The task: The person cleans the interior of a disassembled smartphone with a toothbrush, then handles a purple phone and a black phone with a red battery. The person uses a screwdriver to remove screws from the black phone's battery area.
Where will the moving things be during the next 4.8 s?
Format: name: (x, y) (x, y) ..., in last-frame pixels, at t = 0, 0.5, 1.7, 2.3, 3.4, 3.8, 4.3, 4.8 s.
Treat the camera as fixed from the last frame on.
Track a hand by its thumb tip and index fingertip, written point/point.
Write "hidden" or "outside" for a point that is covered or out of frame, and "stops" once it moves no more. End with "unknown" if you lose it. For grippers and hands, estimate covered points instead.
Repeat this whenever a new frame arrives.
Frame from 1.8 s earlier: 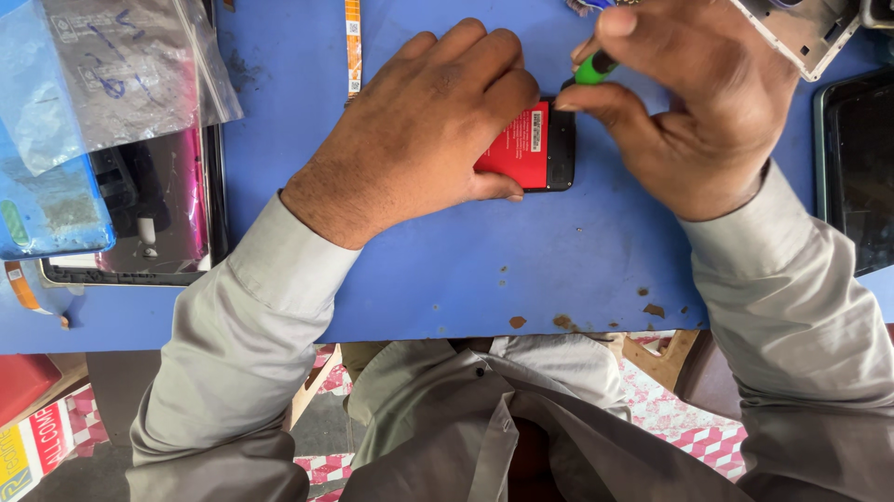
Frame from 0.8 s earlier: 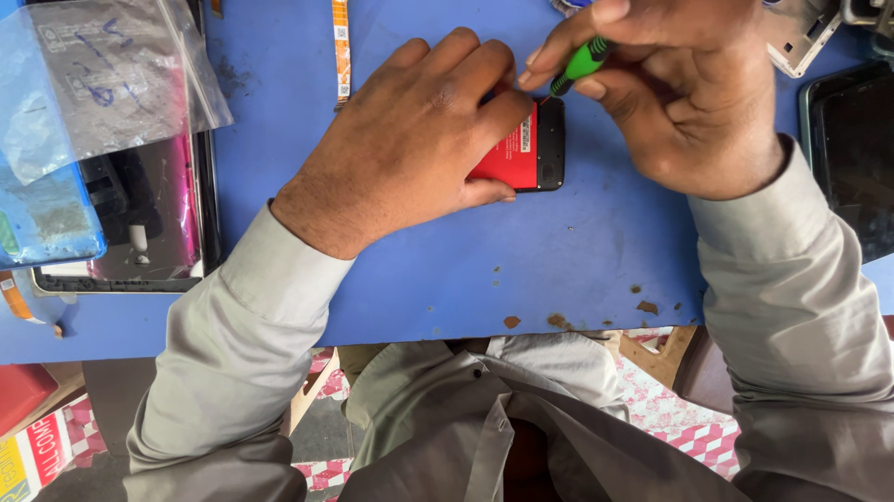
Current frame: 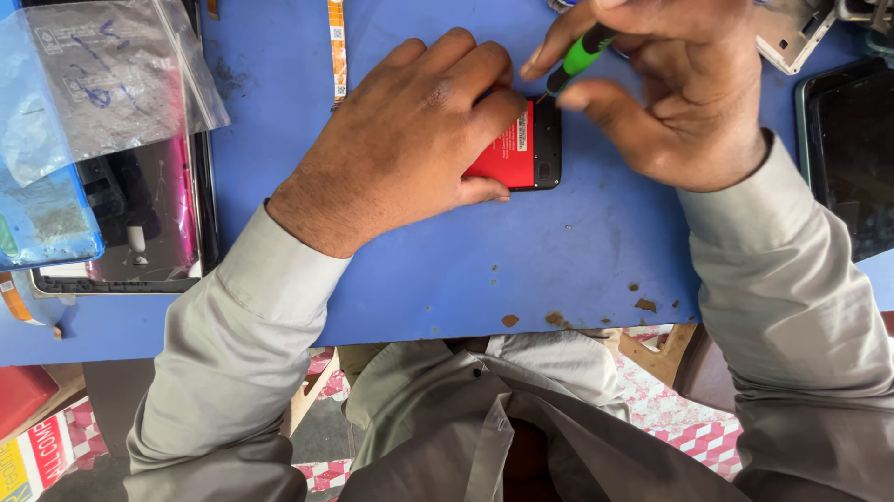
left hand: (490, 189)/(511, 112) (487, 124)/(459, 84) (480, 195)/(486, 108) stops
right hand: (567, 88)/(611, 17) (579, 62)/(624, 14) (586, 60)/(613, 24) (585, 64)/(625, 17) (590, 52)/(616, 7) (568, 82)/(608, 5) (567, 77)/(612, 1) (580, 66)/outside

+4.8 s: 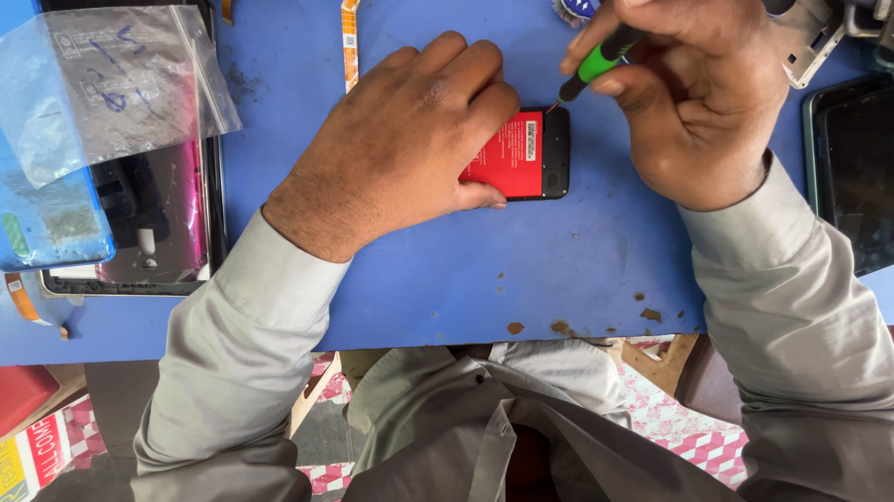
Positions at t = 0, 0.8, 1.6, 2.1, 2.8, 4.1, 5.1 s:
green and black screwdriver: (594, 64) (594, 70) (592, 67) (596, 70) (598, 61) (613, 48) (614, 28)
left hand: (487, 204)/(497, 116) (488, 206)/(503, 113) (485, 204)/(500, 112) (486, 203)/(498, 113) (486, 206)/(498, 114) (486, 205)/(498, 114) (517, 112)/(495, 89)
right hand: (591, 78)/(628, 7) (577, 94)/(625, 18) (584, 89)/(633, 9) (576, 96)/(626, 20) (591, 84)/(639, 15) (618, 64)/(667, 8) (623, 39)/outside

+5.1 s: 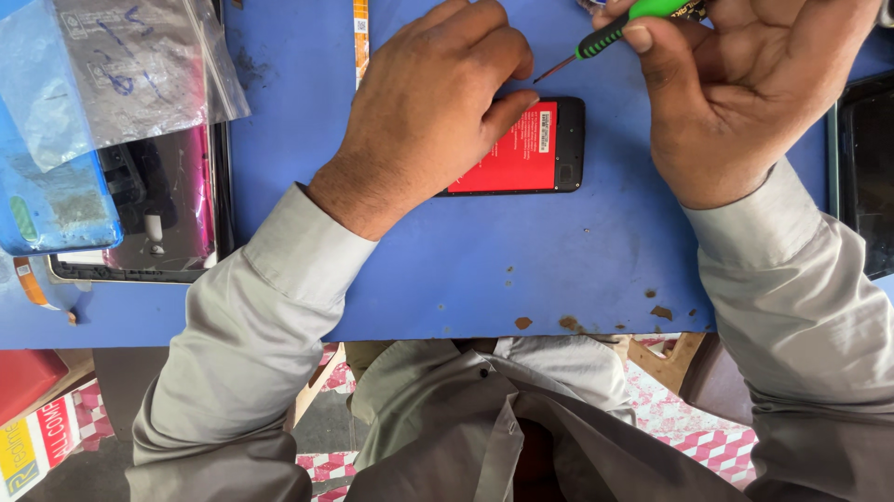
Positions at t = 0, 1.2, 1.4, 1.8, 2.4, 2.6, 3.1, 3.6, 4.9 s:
green and black screwdriver: (636, 15) (659, 35) (652, 42) (639, 58) (637, 74) (636, 82) (636, 94) (632, 103) (633, 92)
left hand: (531, 102)/(509, 77) (518, 106)/(485, 87) (519, 120)/(484, 89) (494, 209)/(493, 96) (492, 204)/(501, 100) stops
right hand: (644, 27)/outside (688, 42)/outside (652, 53)/outside (638, 67)/outside (604, 101)/(702, 5) (601, 117)/(684, 12) (609, 137)/(672, 46) (621, 115)/(654, 65) (623, 127)/(657, 50)

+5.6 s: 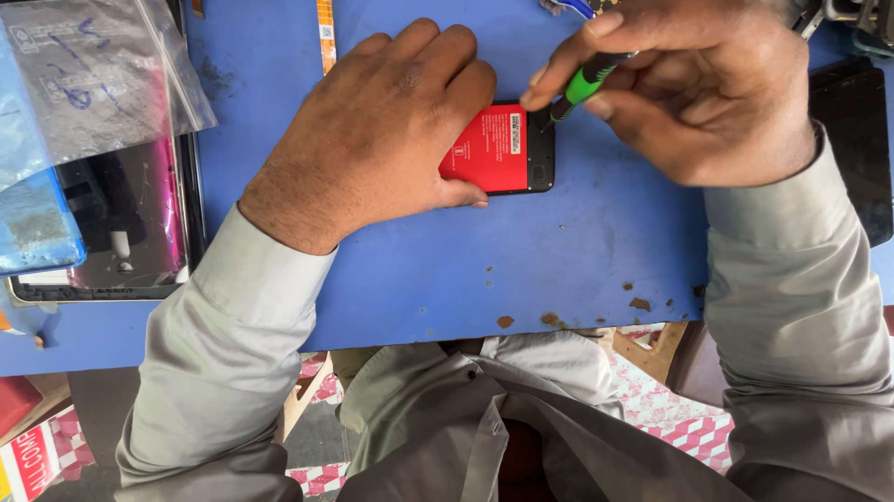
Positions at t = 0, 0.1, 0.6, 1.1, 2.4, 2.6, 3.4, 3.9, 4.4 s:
green and black screwdriver: (580, 86) (578, 87) (587, 87) (593, 86) (595, 70) (591, 83) (592, 67) (609, 50) (598, 61)
left hand: (468, 201)/(470, 105) (468, 202)/(471, 106) (470, 205)/(471, 104) (470, 204)/(472, 103) (471, 207)/(475, 104) (471, 205)/(474, 105) (472, 207)/(476, 103) (486, 151)/(471, 90) (482, 143)/(459, 89)
right hand: (595, 106)/(609, 30) (580, 118)/(597, 30) (588, 114)/(598, 42) (594, 112)/(612, 40) (587, 80)/(607, 25) (576, 119)/(594, 40) (604, 77)/(601, 11) (632, 45)/(622, 5) (612, 61)/(629, 2)

